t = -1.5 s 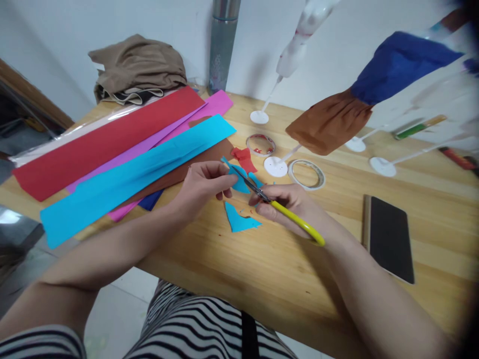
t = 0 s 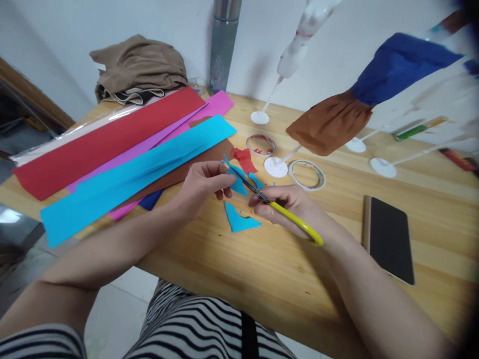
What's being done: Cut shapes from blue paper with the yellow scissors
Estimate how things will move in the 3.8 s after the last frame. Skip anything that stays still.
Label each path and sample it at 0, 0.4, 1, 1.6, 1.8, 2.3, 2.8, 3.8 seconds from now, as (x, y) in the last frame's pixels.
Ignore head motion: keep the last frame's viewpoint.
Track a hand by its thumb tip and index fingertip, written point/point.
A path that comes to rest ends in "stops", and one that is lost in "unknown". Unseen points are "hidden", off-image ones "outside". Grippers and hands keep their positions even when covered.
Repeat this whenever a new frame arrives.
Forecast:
yellow-handled scissors: (274, 204) (273, 204) (273, 206) (275, 217) (274, 216) (277, 214) (276, 202) (275, 202)
small blue paper piece: (237, 181) (237, 180) (237, 180) (236, 200) (236, 200) (238, 193) (239, 182) (235, 183)
left hand: (241, 178)/(226, 183) (242, 179)/(224, 184) (242, 176)/(227, 182) (239, 193)/(233, 192) (236, 194)/(232, 193) (246, 179)/(237, 186) (244, 183)/(230, 192) (237, 178)/(225, 184)
right hand: (241, 214)/(253, 217) (241, 212)/(253, 216) (243, 209)/(256, 215) (246, 213)/(267, 220) (245, 213)/(269, 221) (249, 212)/(269, 219) (249, 211)/(261, 217) (247, 217)/(261, 219)

